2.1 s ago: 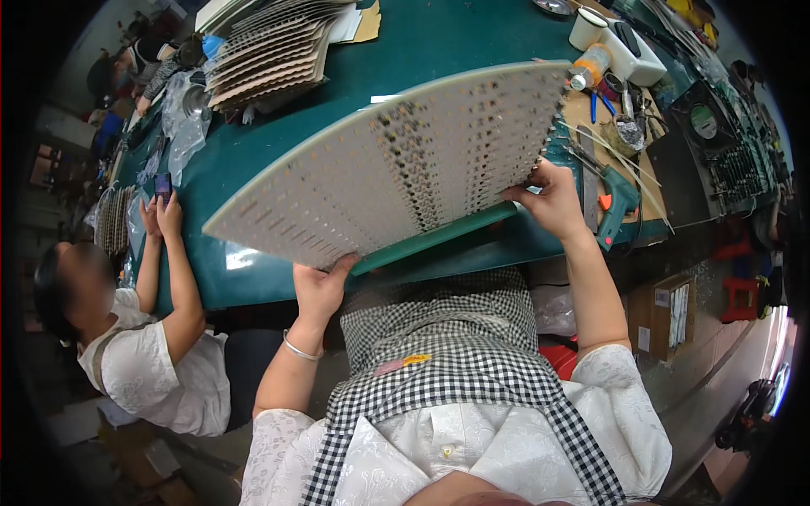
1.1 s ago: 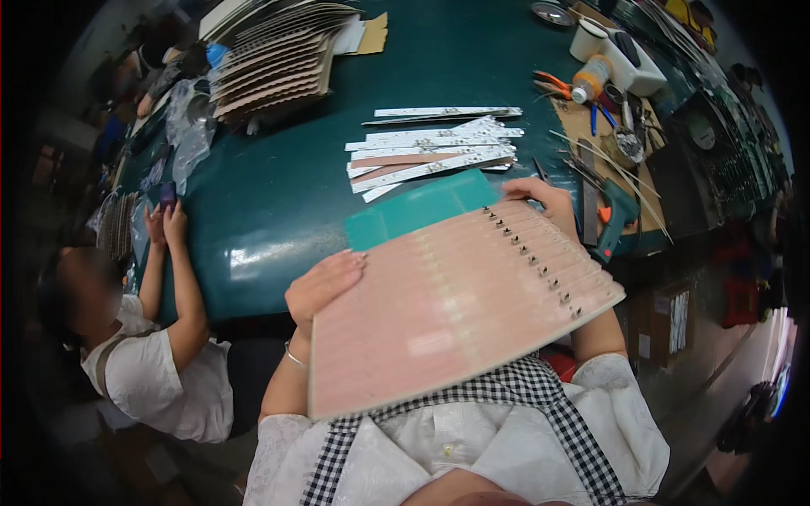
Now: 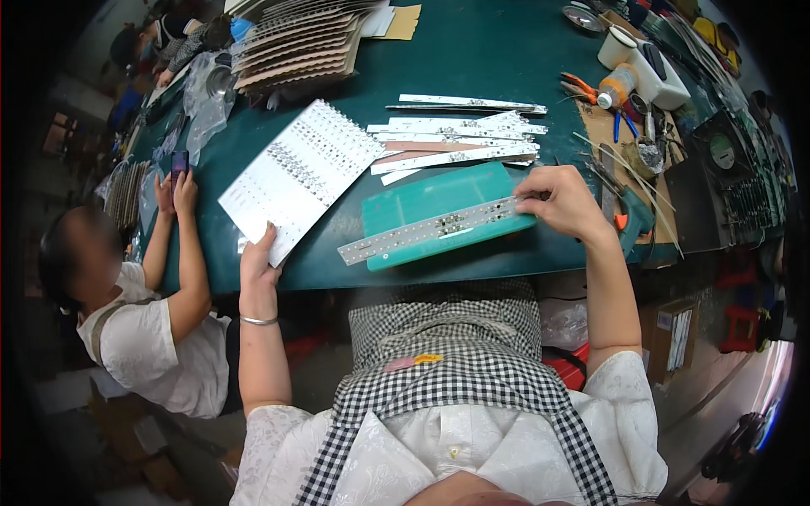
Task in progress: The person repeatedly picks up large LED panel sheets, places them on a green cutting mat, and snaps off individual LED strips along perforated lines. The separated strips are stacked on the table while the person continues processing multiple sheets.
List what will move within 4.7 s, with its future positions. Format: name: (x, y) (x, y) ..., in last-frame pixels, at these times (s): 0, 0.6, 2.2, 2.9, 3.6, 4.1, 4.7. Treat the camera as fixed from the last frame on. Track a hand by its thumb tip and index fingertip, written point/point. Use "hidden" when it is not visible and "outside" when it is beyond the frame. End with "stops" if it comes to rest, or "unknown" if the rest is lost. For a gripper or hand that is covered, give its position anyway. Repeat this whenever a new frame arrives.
pair of white LED strips: (437, 228) (438, 228) (448, 224) (436, 232) (435, 233) (428, 229) (410, 213)
left hand: (272, 224)/(273, 217) (335, 233)/(320, 209) (411, 237)/(409, 229) (405, 245)/(417, 230) (396, 254)/(415, 233) (375, 237)/(368, 212) (361, 221)/(363, 213)
right hand: (522, 207)/(520, 194) (523, 206)/(522, 194) (514, 209)/(518, 191) (486, 218)/(484, 218) (485, 222)/(484, 221) (475, 209)/(480, 198) (486, 203)/(492, 201)

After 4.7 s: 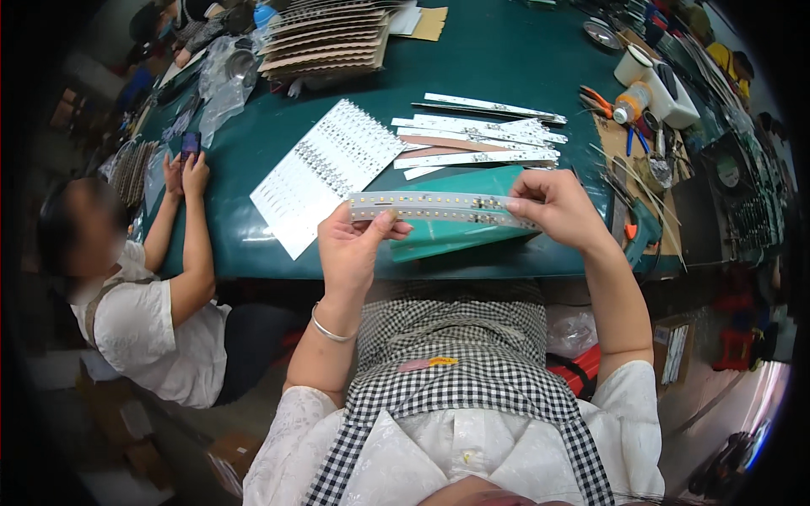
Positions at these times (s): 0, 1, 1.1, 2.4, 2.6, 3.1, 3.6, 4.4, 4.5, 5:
large white LED panel sheet: (327, 172) (327, 172) (327, 172) (446, 165) (450, 163) (459, 183) (467, 198) (405, 101) (359, 69) (457, 168)
pair of white LED strips: (437, 207) (447, 126) (456, 122) hidden hidden hidden hidden hidden hidden hidden
white LED strip: hidden hidden hidden hidden hidden hidden hidden (466, 179) (481, 156) hidden
left hand: (388, 211)/(389, 203) (329, 195)/(312, 171) (308, 206)/(291, 186) (387, 215)/(373, 187) (398, 220)/(379, 180) (393, 242)/(371, 217) (394, 246)/(373, 228) (345, 206)/(321, 187) (337, 190)/(313, 169) (397, 236)/(380, 213)
right hand: (511, 202)/(516, 202) (510, 143)/(508, 131) (512, 134)/(510, 124) (545, 179)/(540, 148) (548, 199)/(546, 159) (552, 211)/(556, 181) (547, 213)/(558, 190) (557, 176)/(558, 169) (550, 152)/(552, 146) (545, 199)/(544, 174)

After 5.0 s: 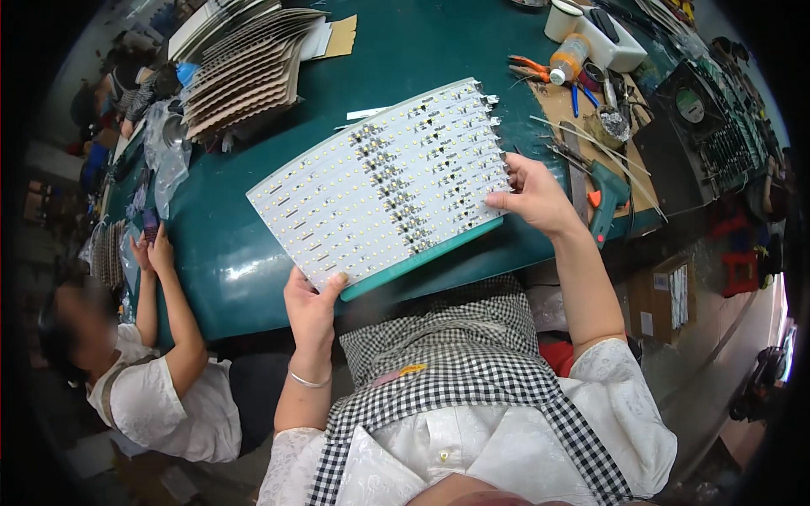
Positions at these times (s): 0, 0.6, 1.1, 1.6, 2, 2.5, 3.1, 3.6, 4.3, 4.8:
large white LED panel sheet: (386, 187) (383, 188) (385, 186) (389, 196) (403, 204) (421, 257) (369, 193) (382, 199) (422, 278) (278, 145)
white LED strip: hidden hidden hidden hidden hidden hidden (482, 124) (453, 140) (415, 163) hidden
left hand: (344, 271)/(325, 251) (344, 273)/(331, 254) (339, 271)/(329, 258) (347, 281)/(337, 267) (344, 278)/(339, 272) (326, 276)/(325, 264) (330, 281)/(318, 265) (330, 271)/(318, 249) (341, 294)/(336, 280) (272, 265)/(259, 252)
right hand: (486, 193)/(480, 167) (485, 195)/(481, 168) (487, 198)/(485, 174) (491, 199)/(490, 177) (492, 205)/(490, 185) (498, 190)/(495, 173) (493, 148)/(486, 135) (487, 199)/(489, 178) (494, 206)/(497, 195) (480, 125)/(481, 118)

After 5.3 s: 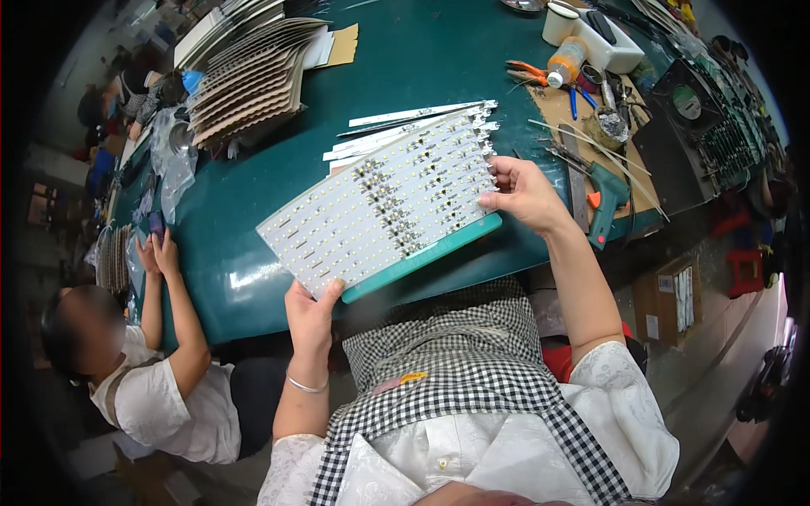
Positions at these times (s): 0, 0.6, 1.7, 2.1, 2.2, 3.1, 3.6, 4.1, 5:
large white LED panel sheet: (386, 202) (398, 231) (344, 186) (390, 213) (389, 215) (422, 272) (287, 168) (392, 219) (405, 226)
left hand: (341, 281)/(328, 262) (338, 286)/(329, 279) (300, 278)/(283, 264) (339, 284)/(326, 266) (338, 283)/(325, 265) (341, 302)/(339, 297) (273, 274)/(254, 260) (338, 275)/(326, 259) (347, 287)/(339, 271)
right hand: (480, 202)/(471, 173) (496, 208)/(493, 187) (482, 115)/(486, 109) (481, 203)/(471, 175) (483, 204)/(472, 179) (493, 203)/(495, 191) (477, 123)/(480, 120) (481, 201)/(473, 176) (497, 201)/(492, 175)

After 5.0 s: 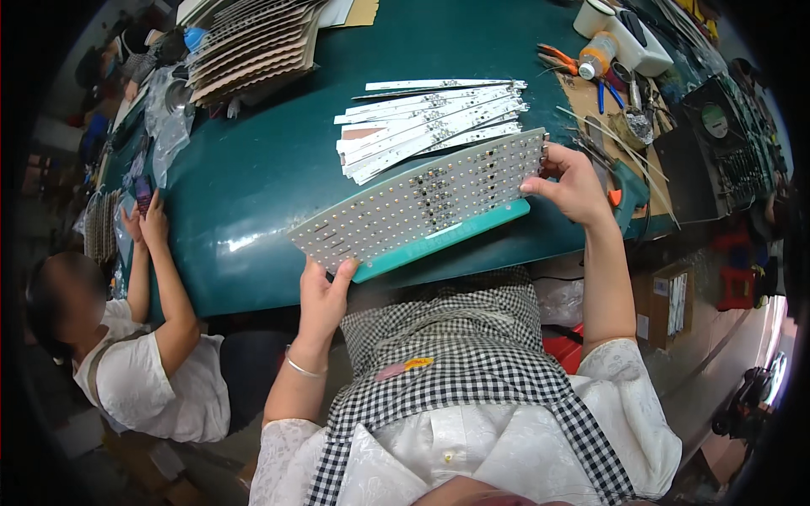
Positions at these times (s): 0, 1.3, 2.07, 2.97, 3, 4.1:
large white LED panel sheet: (424, 201) (223, 142) (416, 200) (427, 217) (427, 217) (349, 150)
white LED strip: hidden (422, 166) (434, 146) (434, 146) (434, 146) hidden
left hand: (354, 263)/(345, 244) (243, 256)/(226, 240) (354, 254)/(349, 238) (353, 261)/(349, 255) (354, 261)/(350, 255) (291, 245)/(275, 226)
right hand: (523, 186)/(521, 158) (529, 139)/(532, 131) (515, 188)/(510, 169) (525, 191)/(525, 173) (525, 190)/(526, 172) (503, 102)/(504, 92)

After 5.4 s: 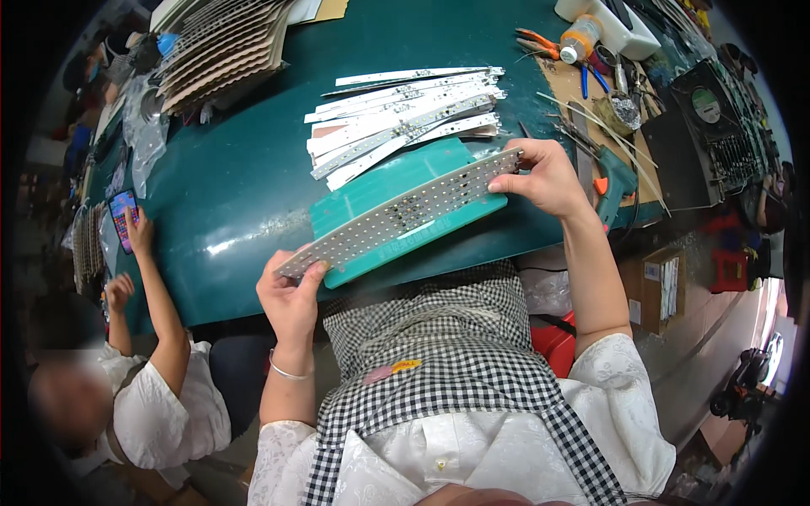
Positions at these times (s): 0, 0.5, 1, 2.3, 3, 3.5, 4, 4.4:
large white LED panel sheet: (402, 213) (410, 228) (310, 140) (402, 222) (415, 215) (407, 222) (318, 205) (338, 157)
white LED strip: hidden hidden (412, 113) (411, 136) stops
white LED strip: hidden hidden hidden hidden hidden hidden (403, 207) (453, 78)
left hand: (323, 263)/(312, 261) (321, 268)/(317, 268) (250, 262)/(235, 250) (323, 264)/(315, 260) (327, 262)/(320, 266) (321, 263)/(321, 267) (273, 256)/(270, 260) (263, 245)/(255, 241)
right hand: (493, 186)/(496, 172) (493, 178)/(496, 163) (489, 97)/(489, 91) (507, 179)/(509, 158) (515, 176)/(512, 168) (503, 175)/(499, 154) (507, 167)/(509, 145) (485, 74)/(487, 69)

